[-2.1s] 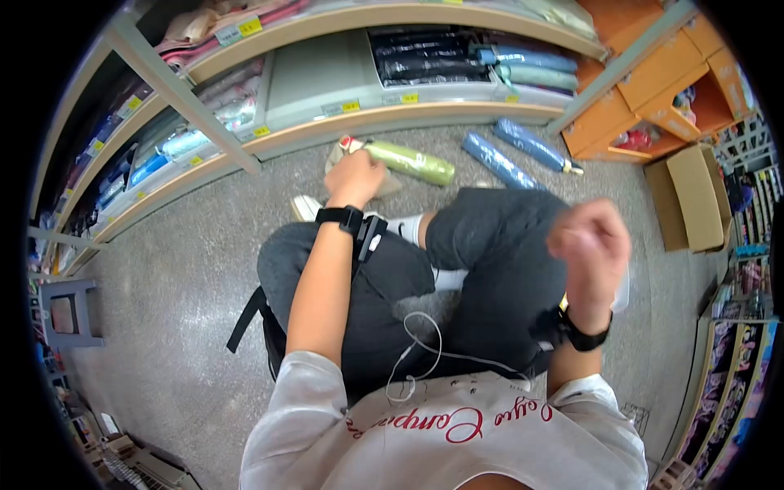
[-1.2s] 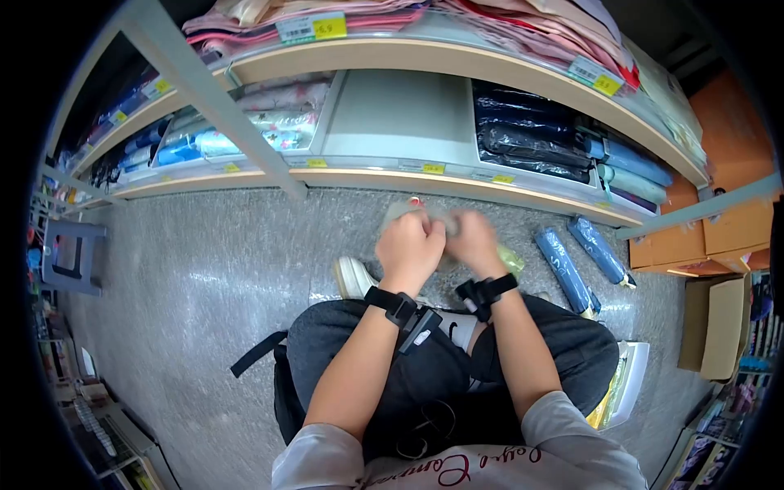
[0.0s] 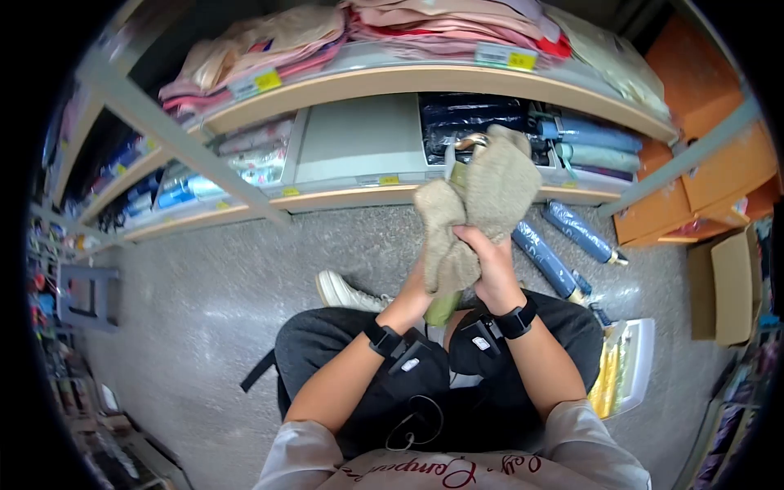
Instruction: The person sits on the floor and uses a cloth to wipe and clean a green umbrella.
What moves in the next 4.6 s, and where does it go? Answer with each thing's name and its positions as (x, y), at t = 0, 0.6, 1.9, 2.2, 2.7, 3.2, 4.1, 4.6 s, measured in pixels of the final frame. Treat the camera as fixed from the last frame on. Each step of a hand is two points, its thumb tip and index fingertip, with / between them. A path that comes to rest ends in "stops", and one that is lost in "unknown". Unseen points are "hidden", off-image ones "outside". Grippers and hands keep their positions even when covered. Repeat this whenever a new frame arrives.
green folded umbrella in plastic sleeve: (453, 227) (416, 204) (448, 215) (453, 228) (436, 226) (453, 227) (456, 221) (473, 239)
beige cleaning cloth: (480, 202) (565, 182) (428, 194) (481, 169) (517, 198) (517, 191) (486, 222) (478, 230)
left hand: (457, 262)/(454, 237) (412, 198)/(438, 213) (435, 214)/(445, 211) (454, 224)/(466, 230) (426, 208)/(456, 212) (448, 219)/(465, 231) (458, 230)/(466, 230) (470, 251)/(477, 238)
right hand: (460, 228)/(465, 203) (535, 188)/(560, 179) (460, 194)/(466, 170) (500, 181)/(485, 182) (575, 186)/(561, 171) (553, 174)/(542, 174) (477, 210)/(476, 191) (472, 212)/(476, 198)

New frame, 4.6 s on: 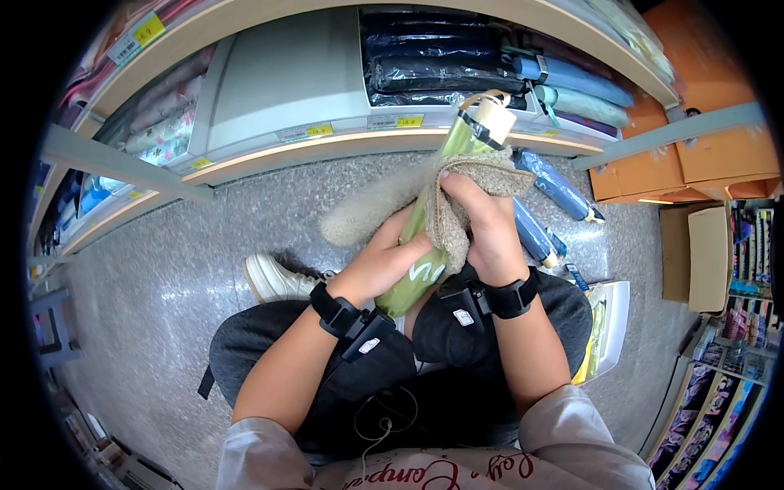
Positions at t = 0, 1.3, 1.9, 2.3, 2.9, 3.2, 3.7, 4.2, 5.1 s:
green folded umbrella in plastic sleeve: (439, 208) (474, 142) (518, 168) (497, 201) (508, 214) (494, 203) (495, 173) (499, 176) (396, 149)
beige cleaning cloth: (451, 202) (438, 200) (500, 209) (545, 184) (531, 194) (531, 184) (477, 219) (512, 227) (427, 211)
left hand: (438, 230)/(444, 206) (444, 246)/(440, 224) (442, 296)/(451, 249) (432, 250)/(426, 231) (418, 320)/(432, 284) (435, 266)/(431, 242) (445, 271)/(446, 242) (438, 275)/(441, 252) (433, 243)/(418, 185)
right hand: (441, 177)/(445, 154) (415, 203)/(434, 166) (507, 203)/(512, 150) (557, 152)/(567, 138) (565, 197)/(561, 153) (534, 167)/(546, 143) (452, 202)/(482, 149) (512, 190)/(496, 167) (411, 238)/(428, 198)

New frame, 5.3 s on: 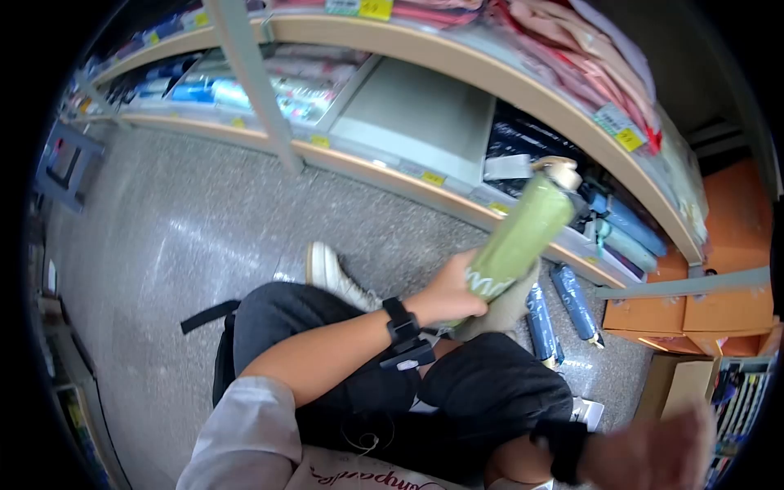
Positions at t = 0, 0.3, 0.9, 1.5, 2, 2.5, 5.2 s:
green folded umbrella in plastic sleeve: (517, 239) (534, 273) stops
beige cleaning cloth: (505, 311) (491, 336) (498, 332) (497, 332) stops
left hand: (487, 304)/(503, 259) (483, 322)/(501, 280) (485, 319)/(510, 278) (482, 317)/(506, 278) (482, 318)/(504, 276) (480, 316)/(500, 275) (480, 313)/(497, 278)
right hand: (676, 411)/(694, 397) (624, 460)/(649, 444) (617, 445)/(638, 423) (616, 457)/(632, 438) (617, 472)/(630, 454) outside/(628, 482) outside

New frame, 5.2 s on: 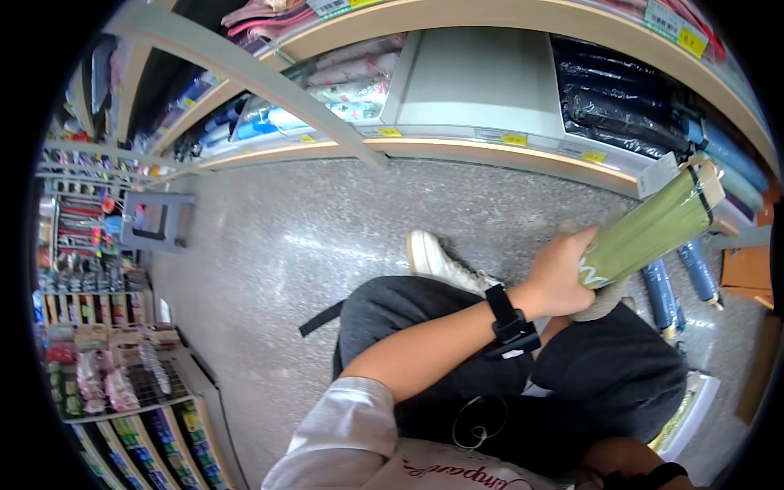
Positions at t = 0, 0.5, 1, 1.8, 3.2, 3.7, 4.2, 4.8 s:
green folded umbrella in plastic sleeve: (642, 230) hidden hidden (643, 232) (644, 235) (645, 236) (644, 235) (680, 174)

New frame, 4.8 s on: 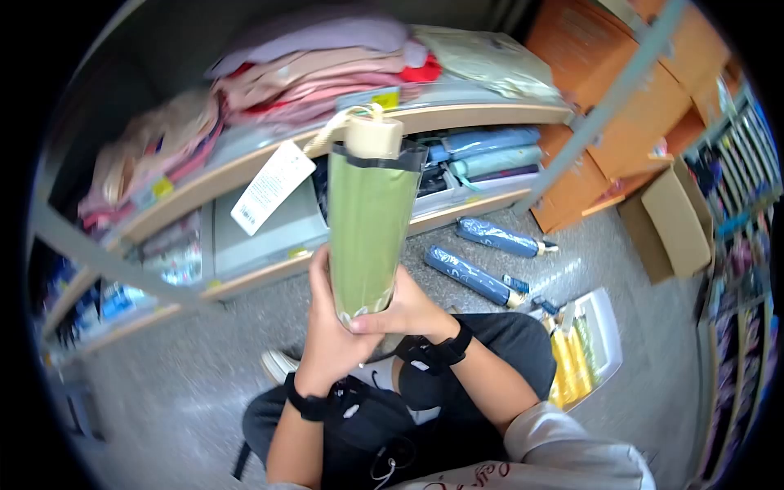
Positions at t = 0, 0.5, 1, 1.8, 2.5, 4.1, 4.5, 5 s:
green folded umbrella in plastic sleeve: (368, 227) (383, 241) (327, 287) (399, 266) (411, 260) (412, 263) (400, 268) (394, 269)
beige cleaning cloth: hidden hidden (332, 351) (368, 351) (379, 340) (376, 342) (368, 345) (365, 347)
left hand: (394, 315)/(331, 241) (181, 398)/(137, 313) (156, 405)/(129, 335) (108, 420)/(98, 344) outside/(154, 488) (135, 457)/(126, 483) (172, 455)/(153, 483) (168, 460)/(148, 488)
right hand: (356, 320)/(347, 255) (353, 288)/(359, 255) (308, 326)/(310, 306) (353, 313)/(363, 278) (373, 294)/(386, 270) (365, 298)/(378, 272) (360, 302)/(377, 274) (359, 301)/(371, 281)

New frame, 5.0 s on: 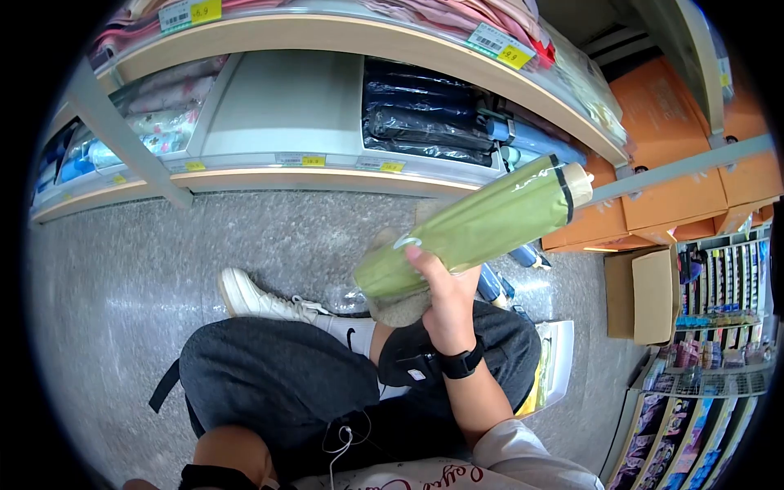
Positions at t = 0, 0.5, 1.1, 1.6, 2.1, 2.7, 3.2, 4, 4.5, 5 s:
green folded umbrella in plastic sleeve: (472, 228) (471, 230) (470, 230) (450, 230) (446, 227) (458, 216) (441, 214) (439, 215) hidden hidden
beige cleaning cloth: (398, 307) (399, 308) (396, 309) (391, 314) (391, 312) (417, 306) (406, 306) (406, 307) hidden hidden
right hand: (415, 249)/(432, 230) (415, 249)/(436, 227) (413, 250)/(439, 225) (408, 247)/(418, 226) (410, 243)/(413, 222) (416, 242)/(421, 218) (399, 245)/(408, 219) (397, 247)/(408, 217) unknown

